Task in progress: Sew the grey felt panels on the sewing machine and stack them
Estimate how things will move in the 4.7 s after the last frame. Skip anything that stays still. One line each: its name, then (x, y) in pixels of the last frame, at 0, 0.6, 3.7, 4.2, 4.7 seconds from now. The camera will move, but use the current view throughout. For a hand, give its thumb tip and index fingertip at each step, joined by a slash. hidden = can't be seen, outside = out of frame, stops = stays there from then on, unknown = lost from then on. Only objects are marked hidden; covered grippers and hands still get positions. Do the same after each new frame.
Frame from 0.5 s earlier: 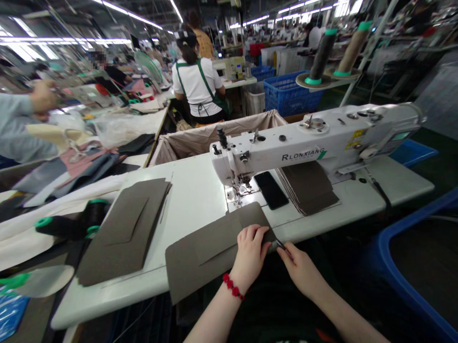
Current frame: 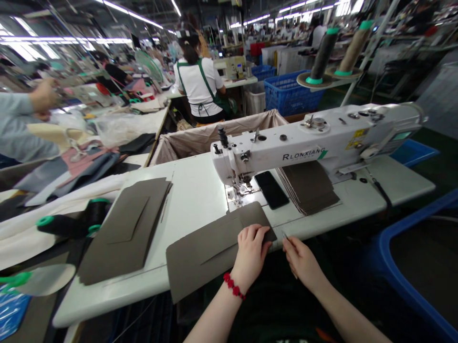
grey felt panel: (216, 250) (216, 249) hidden hidden (110, 232)
grey felt panel: hidden hidden outside outside (304, 263)
metal thread snips: (286, 239) (281, 246) outside outside hidden
left hand: (267, 242)/(270, 229) (272, 239)/(274, 241) unknown
right hand: (284, 242)/(286, 253) (284, 251)/(287, 257) (444, 272)/(457, 271) outside (344, 285)/(347, 287)

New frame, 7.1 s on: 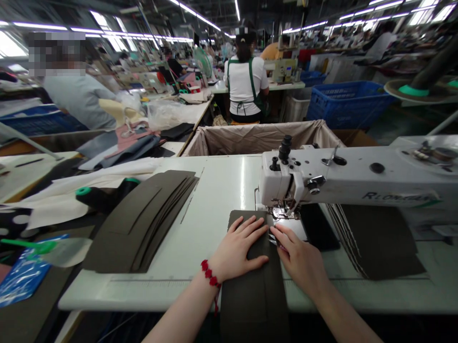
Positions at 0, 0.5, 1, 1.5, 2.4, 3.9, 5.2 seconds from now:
grey felt panel: (252, 274) (254, 262) (252, 249) (251, 228) (247, 198) (246, 186) (233, 236)
metal thread snips: (273, 239) (274, 239) (273, 240) (273, 240) (273, 240) (274, 241) (293, 275)
left hand: (267, 261)/(270, 228) (264, 253)/(273, 247) (262, 251)/(271, 245) (256, 244)/(267, 240) (256, 239)/(266, 226) (260, 239)/(261, 215) (231, 239)/(223, 222)
right hand: (284, 245)/(272, 229) (283, 245)/(273, 229) (283, 245)/(272, 230) (283, 246)/(272, 231) (284, 247)/(273, 231) (284, 247)/(273, 233) (304, 288)/(288, 261)

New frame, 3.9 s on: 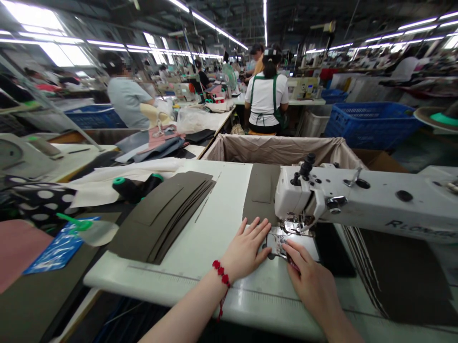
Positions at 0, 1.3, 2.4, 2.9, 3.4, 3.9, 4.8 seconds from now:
grey felt panel: (261, 195) (245, 242) (247, 295) (251, 296) (250, 298) (249, 295) (247, 293)
metal thread snips: (284, 254) (302, 294) outside (327, 342) outside outside outside
left hand: (271, 250)/(274, 225) (242, 245)/(236, 227) (312, 337)/(319, 341) outside outside (310, 335)/outside (321, 331)/(327, 339)
right hand: (294, 263)/(284, 246) (314, 311)/(298, 279) outside outside outside outside outside

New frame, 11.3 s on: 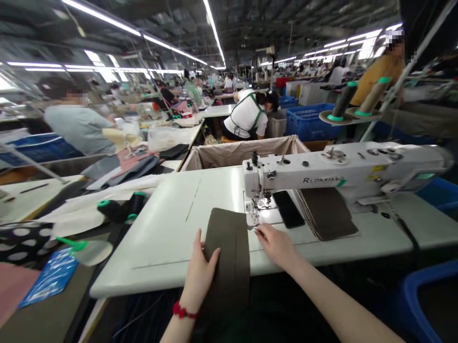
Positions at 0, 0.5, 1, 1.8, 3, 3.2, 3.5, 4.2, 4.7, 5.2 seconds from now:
grey felt panel: (228, 259) (233, 254) (243, 250) (244, 248) (244, 241) (242, 239) (242, 233) (241, 215) (238, 202) (236, 194)
left hand: (219, 247)/(206, 229) (238, 250)/(244, 231) (253, 238)/(252, 219) (253, 240)/(254, 215) (251, 235)/(255, 220) (251, 234)/(255, 220) (250, 235)/(255, 220) (249, 231)/(253, 218) (249, 231)/(252, 216) (248, 225)/(250, 211)
right hand: (259, 234)/(255, 232) (265, 225)/(257, 214) stops

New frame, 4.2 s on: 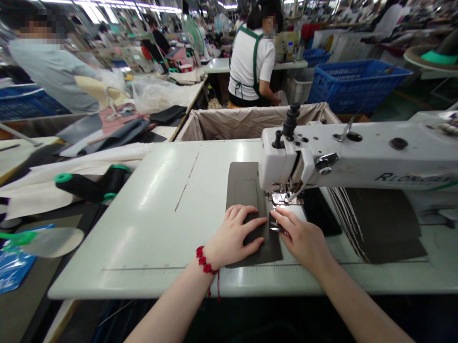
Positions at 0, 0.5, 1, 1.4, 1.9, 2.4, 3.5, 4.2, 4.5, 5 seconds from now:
grey felt panel: (250, 212) (246, 193) (244, 181) (243, 174) (243, 173) (243, 173) (209, 238) (222, 268) stops
metal thread snips: (275, 227) (275, 227) (275, 228) (274, 229) (274, 228) (275, 228) (281, 230) (301, 321) (301, 301) (298, 294)
left hand: (261, 239)/(268, 221) (261, 238)/(268, 217) (261, 229)/(264, 209) (261, 228)/(261, 202) (261, 227)/(260, 201) (261, 228)/(260, 201) (197, 242)/(197, 223) (269, 281)/(279, 254) unknown
right hand: (284, 229)/(273, 213) (285, 229)/(273, 213) (285, 230)/(273, 213) (287, 229)/(273, 213) (286, 230)/(273, 214) (286, 230)/(273, 213) (285, 232)/(273, 215) (301, 337)/outside (300, 316)/(297, 316) (298, 307)/(296, 312)

